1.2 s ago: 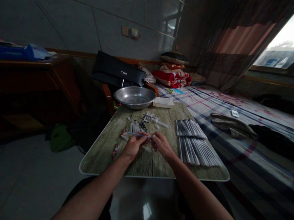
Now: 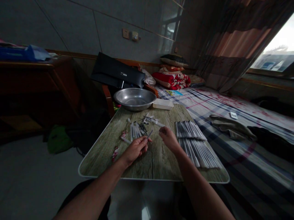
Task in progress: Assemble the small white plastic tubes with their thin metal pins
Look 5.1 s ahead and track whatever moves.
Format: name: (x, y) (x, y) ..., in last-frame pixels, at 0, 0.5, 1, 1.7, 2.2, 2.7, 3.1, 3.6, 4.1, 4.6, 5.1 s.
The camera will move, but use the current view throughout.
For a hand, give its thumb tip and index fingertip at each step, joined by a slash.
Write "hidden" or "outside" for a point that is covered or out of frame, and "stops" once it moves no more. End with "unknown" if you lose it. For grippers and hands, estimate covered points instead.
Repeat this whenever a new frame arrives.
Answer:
translucent white plastic tube: (147, 137) (155, 137) (153, 140) (153, 141) (183, 143) (208, 153) (206, 154) hidden hidden hidden hidden
translucent white plastic tube: (146, 151) (146, 151) (146, 151) (146, 151) (146, 151) (146, 151) (146, 151) (146, 151) (141, 145) (127, 137) (130, 139)
small clear plastic cap: (160, 130) (162, 130) (158, 137) (159, 139) hidden hidden hidden hidden hidden hidden hidden
left hand: (149, 139)/(151, 142) (151, 143)/(154, 144) (151, 145)/(152, 148) (150, 145)/(150, 147) (146, 142)/(148, 138) (136, 132)/(137, 131) (131, 129)/(132, 128) (124, 126)/(124, 126) (127, 128)/(126, 129) (132, 131)/(132, 137) (135, 139)/(134, 139)
right hand: (161, 133)/(159, 133) (163, 131)/(161, 132) (159, 136)/(157, 137) (159, 138)/(158, 139) (195, 150)/(194, 152) (213, 163)/(216, 168) (208, 160)/(212, 165) (163, 153)/(162, 154) (150, 150)/(150, 151) (144, 147)/(140, 143) (154, 146)/(150, 144)

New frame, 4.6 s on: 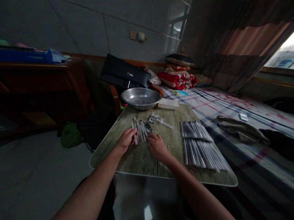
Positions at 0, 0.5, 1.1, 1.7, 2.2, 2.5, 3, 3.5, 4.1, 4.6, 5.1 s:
translucent white plastic tube: (134, 134) (137, 136) (145, 132) (148, 131) (136, 125) (135, 124) (136, 125) (139, 126) (146, 128) (147, 129) (149, 129)
thin dark pin: hidden (153, 135) (160, 136) (156, 134) hidden hidden hidden hidden hidden hidden hidden
small pointed tube tip: hidden hidden hidden hidden hidden hidden hidden (152, 124) (159, 131) stops
left hand: (139, 129)/(138, 135) (141, 136)/(140, 136) (145, 132)/(146, 132) (147, 132)/(148, 131) (133, 125)/(135, 124) (131, 126)/(133, 125) (133, 126)/(135, 124) (137, 128)/(140, 126) (145, 130)/(147, 128) (146, 130)/(146, 128) (148, 130)/(148, 128)
right hand: (150, 145)/(146, 141) (159, 144)/(155, 143) (164, 136)/(166, 133) (168, 132)/(161, 134) (162, 138)/(161, 130) (159, 136)/(155, 133) (152, 125)/(150, 125) (154, 128)/(152, 127) (160, 132)/(161, 130) stops

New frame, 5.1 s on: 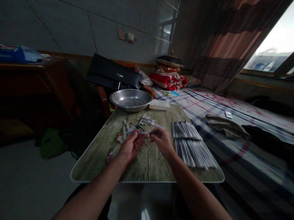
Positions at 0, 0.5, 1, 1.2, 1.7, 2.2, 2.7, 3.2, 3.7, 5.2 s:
translucent white plastic tube: (137, 133) (140, 134) (140, 133) (140, 133) (140, 134) (139, 135) (120, 128) (118, 129) (126, 130) (149, 143)
left hand: (138, 133)/(138, 132) (140, 134)/(139, 133) (140, 133)/(140, 133) (140, 133)/(140, 133) (140, 134)/(140, 133) (140, 135)/(140, 134) (120, 126)/(120, 127) (121, 126)/(123, 127) (128, 130)/(131, 131) (149, 144)/(151, 146)
right hand: (151, 136)/(153, 133) (155, 132)/(154, 141) (153, 134)/(153, 140) (151, 136)/(153, 140) (152, 136)/(153, 141) (151, 137)/(152, 143) (151, 140)/(151, 141) (146, 137)/(142, 133) (144, 134)/(141, 133) (154, 139)/(152, 139)

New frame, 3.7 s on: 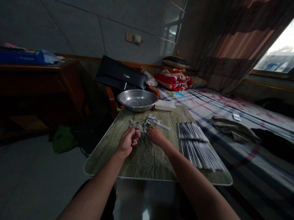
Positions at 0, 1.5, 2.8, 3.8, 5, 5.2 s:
translucent white plastic tube: (134, 129) (155, 142) (172, 143) (213, 157) hidden hidden
left hand: (136, 129)/(138, 130) (156, 143)/(157, 145) (150, 139)/(151, 137) (140, 131)/(141, 130) unknown
right hand: (150, 134)/(148, 133) (161, 138)/(159, 139) (183, 147)/(182, 148) (217, 166)/(220, 168) (203, 174)/(206, 180) (191, 178)/(187, 178)

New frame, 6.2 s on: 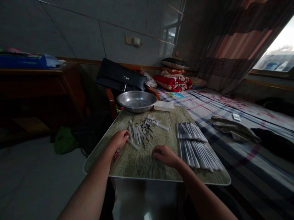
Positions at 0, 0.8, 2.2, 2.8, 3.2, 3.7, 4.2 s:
translucent white plastic tube: (132, 144) (134, 142) (138, 135) (135, 132) stops
thin dark pin: (153, 164) (153, 164) (153, 144) (155, 136) (156, 138) (156, 140) (158, 138)
left hand: (127, 136)/(129, 135) (127, 135)/(131, 134) (141, 142)/(143, 139) (136, 134)/(140, 132) (135, 133)/(139, 131) stops
right hand: (156, 156)/(153, 158) (156, 153)/(152, 155) (159, 149)/(156, 145) (164, 146)/(162, 144) (166, 149)/(162, 147) (167, 146)/(163, 145) (170, 144)/(165, 142)

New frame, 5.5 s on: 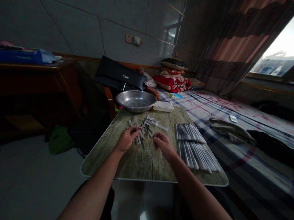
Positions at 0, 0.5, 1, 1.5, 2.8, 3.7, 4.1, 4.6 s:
translucent white plastic tube: (137, 128) (131, 123) (137, 129) (144, 137) (145, 139) stops
left hand: (140, 132)/(142, 129) (136, 128)/(136, 126) (139, 133)/(140, 128) (146, 137)/(148, 139) (148, 141)/(150, 143) (148, 142)/(150, 142) stops
right hand: (154, 139)/(154, 138) (150, 129)/(147, 129) (147, 127)/(145, 127) (159, 131)/(159, 129) (158, 139)/(157, 137) (157, 140)/(156, 140) (157, 139)/(157, 141) (157, 140)/(158, 146)

